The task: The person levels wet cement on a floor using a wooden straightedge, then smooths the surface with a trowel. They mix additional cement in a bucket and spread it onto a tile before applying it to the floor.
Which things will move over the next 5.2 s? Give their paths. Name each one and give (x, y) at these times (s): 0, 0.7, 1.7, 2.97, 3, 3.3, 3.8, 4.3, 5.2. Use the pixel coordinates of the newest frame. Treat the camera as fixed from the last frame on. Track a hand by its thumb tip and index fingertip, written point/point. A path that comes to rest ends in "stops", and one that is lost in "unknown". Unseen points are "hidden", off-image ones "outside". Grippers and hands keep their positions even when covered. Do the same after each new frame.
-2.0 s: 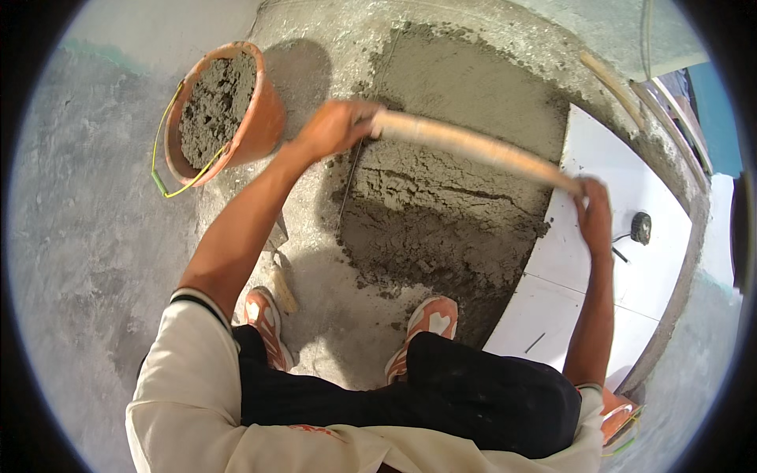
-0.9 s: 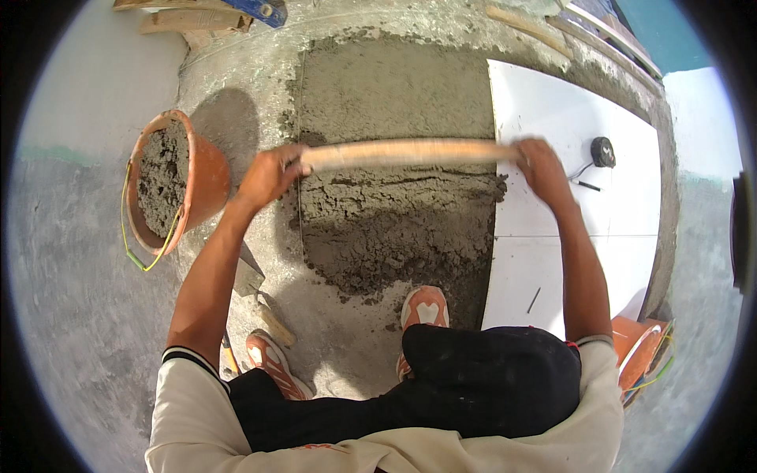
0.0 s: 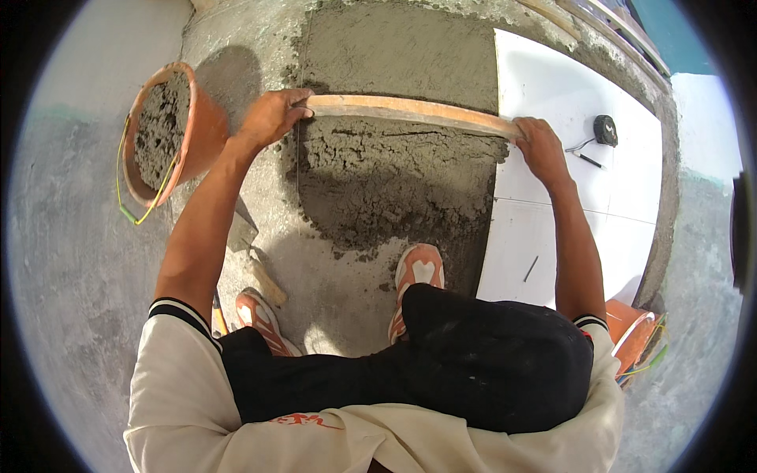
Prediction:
wooden straightedge: (412, 110) (405, 68) (411, 133) (409, 171) (410, 169) (411, 152) (411, 155) (405, 150) (405, 170)
left hand: (307, 113)/(310, 94) (299, 73)/(299, 56) (312, 134)/(317, 115) (302, 165)/(305, 145) (300, 161)/(304, 141) (306, 153)/(307, 132) (308, 154)/(311, 133) (304, 151)/(311, 134) (310, 168)/(316, 149)
right hand: (518, 139)/(517, 122) (506, 96)/(507, 79) (530, 161)/(529, 137) (515, 202)/(517, 183) (517, 201)/(520, 182) (521, 181)/(522, 163) (517, 182)/(517, 163) (515, 180)/(514, 161) (521, 195)/(520, 176)

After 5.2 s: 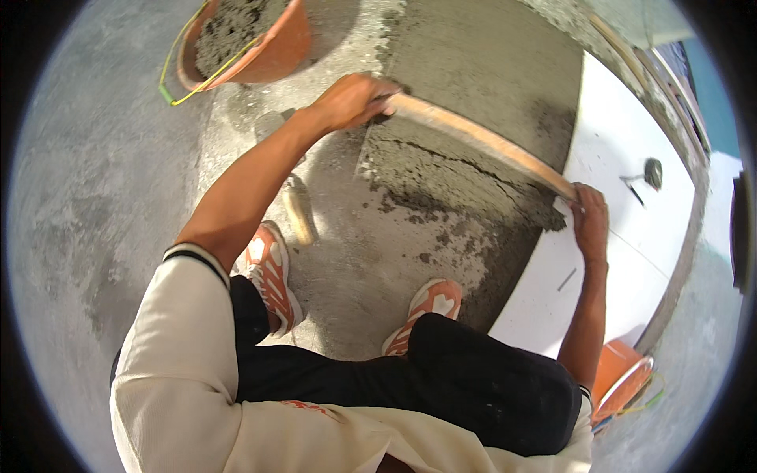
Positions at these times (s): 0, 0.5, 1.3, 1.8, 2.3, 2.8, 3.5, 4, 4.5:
wooden straightedge: (485, 140) (486, 160) (181, 184) (141, 177) (148, 171) stops
trowel with wooden handle: (291, 177) (291, 177) (291, 177) (300, 174) (291, 173) (543, 272) (558, 226) (548, 188) (516, 228)
left hand: (389, 108)/(399, 92) (382, 125)/(391, 107) (187, 211)/(169, 165) (119, 184)/(125, 179) (124, 178)/(131, 173) (196, 252)/(199, 248) (238, 243)/(234, 234) (240, 252)/(236, 241) (228, 256)/(226, 244)
right hand: (576, 203)/(579, 185) (582, 223)/(588, 207) (131, 170)/(108, 181) (284, 215)/(300, 189) (297, 210)/(309, 179) (546, 290)/(536, 286) (569, 244)/(575, 236) (559, 205)/(565, 194) (527, 240)/(530, 240)

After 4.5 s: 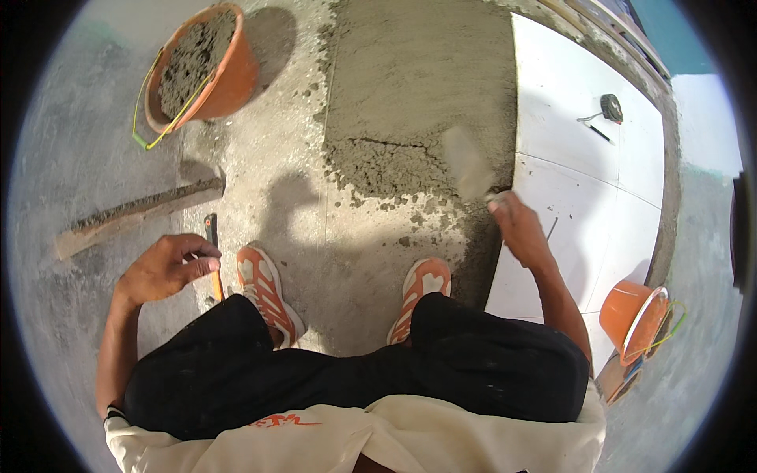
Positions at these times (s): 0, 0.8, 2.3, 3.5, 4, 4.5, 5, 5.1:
trowel with wooden handle: (485, 193) (418, 139) (476, 206) (511, 189) (468, 247) (477, 210) (545, 120) (520, 119)
left hand: (216, 267)/(214, 259) (201, 286)/(201, 281) (201, 284)/(201, 281) (210, 271)/(210, 270) (215, 271)/(215, 270) (215, 274)/(212, 271) (211, 276)/(212, 274) (209, 279)/(209, 279)
right hand: (497, 200)/(502, 201) (430, 159)/(433, 142) (479, 215)/(474, 224) (512, 195)/(508, 207) (464, 269)/(477, 261) (478, 228)/(480, 224) (534, 125)/(537, 130) (521, 128)/(517, 133)

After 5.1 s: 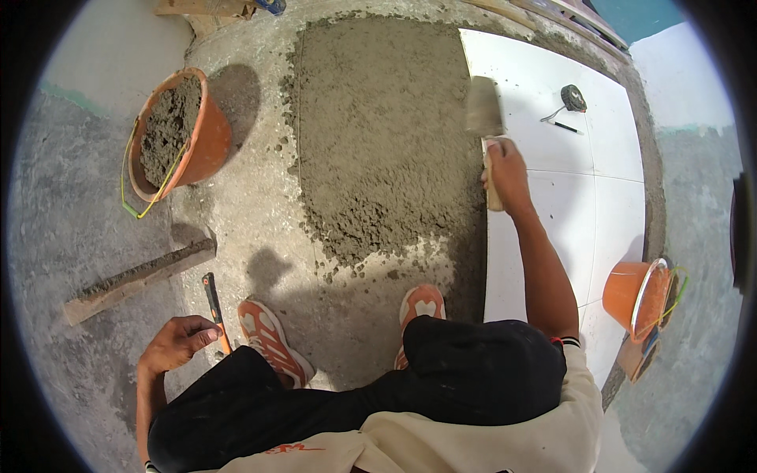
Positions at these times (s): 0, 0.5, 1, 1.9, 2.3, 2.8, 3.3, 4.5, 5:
trowel with wooden handle: (487, 135) (467, 154) (475, 58) (470, 55) (472, 53) (477, 56) (488, 129) (466, 131) (458, 216)
right hand: (489, 143)/(487, 149) (464, 152)/(467, 162) (480, 51)/(483, 66) (473, 50)/(477, 63) (474, 47)/(479, 60) (482, 48)/(488, 65) (497, 127)/(498, 142) (472, 133)/(476, 143) (464, 226)/(466, 216)

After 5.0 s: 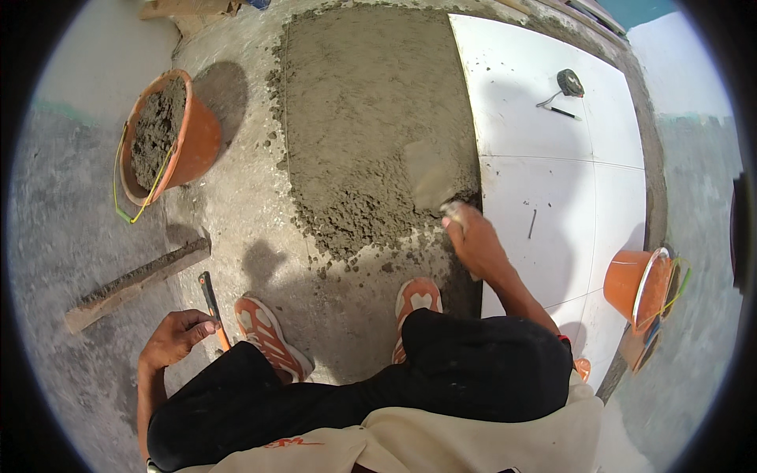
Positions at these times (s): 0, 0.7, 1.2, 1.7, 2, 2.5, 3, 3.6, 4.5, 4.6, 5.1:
trowel with wooden handle: (446, 206) (441, 183) (485, 244) (454, 247) (477, 143) (481, 36) (441, 49) (417, 48) (462, 23) (458, 24) (376, 40)
left hand: (214, 326)/(213, 330) (212, 331)/(211, 332) (211, 329)/(213, 328) (210, 336)/(211, 333) (208, 337)/(207, 338) (214, 347)/(214, 350) (210, 344)/(212, 349) (208, 346)/(212, 352) (208, 349)/(212, 354) stops
right hand: (451, 216)/(455, 206) (439, 195)/(449, 185) (480, 266)/(494, 256) (458, 263)/(467, 253) (486, 158)/(486, 156) (466, 49)/(481, 45) (437, 47)/(449, 60) (415, 39)/(426, 49) (461, 26)/(461, 31) (459, 26)/(456, 34) (380, 35)/(381, 47)

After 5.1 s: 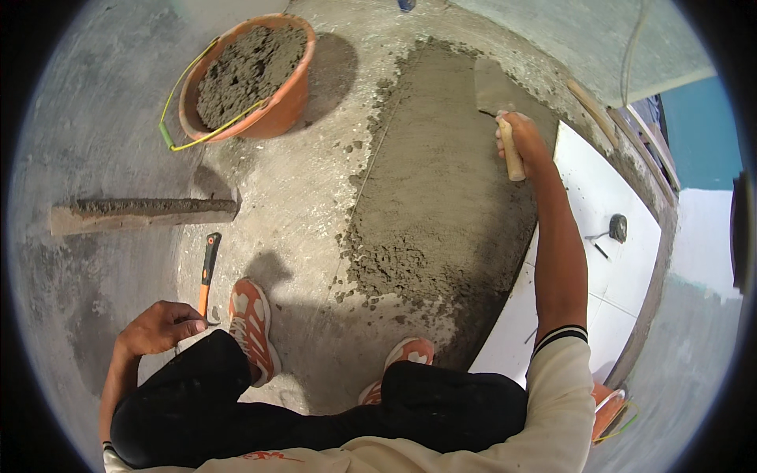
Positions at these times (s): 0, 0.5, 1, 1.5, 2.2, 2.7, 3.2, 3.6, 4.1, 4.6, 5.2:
trowel with wooden handle: (499, 115) (459, 104) (450, 108) (444, 138) (407, 263) (437, 289) (432, 299) (415, 279) (456, 331) (425, 316) (403, 249)
left hand: (204, 328)/(200, 326) (202, 335)/(200, 337) (196, 340)/(194, 342) (199, 337)/(197, 337) (203, 344)/(202, 339) (204, 334)/(203, 330) (204, 333)/(204, 332) (204, 335)/(204, 331) (208, 333)/(206, 327) (204, 337)/(202, 330) (201, 343)/(202, 336)
right hand: (506, 114)/(499, 123) (460, 102)/(465, 112) (454, 103)/(460, 113) (451, 132)/(455, 144) (411, 272)/(419, 271) (433, 315)/(445, 304) (436, 308)/(427, 309) (407, 292)/(415, 292) (448, 346)/(458, 340) (419, 335)/(427, 326) (416, 256)/(400, 259)

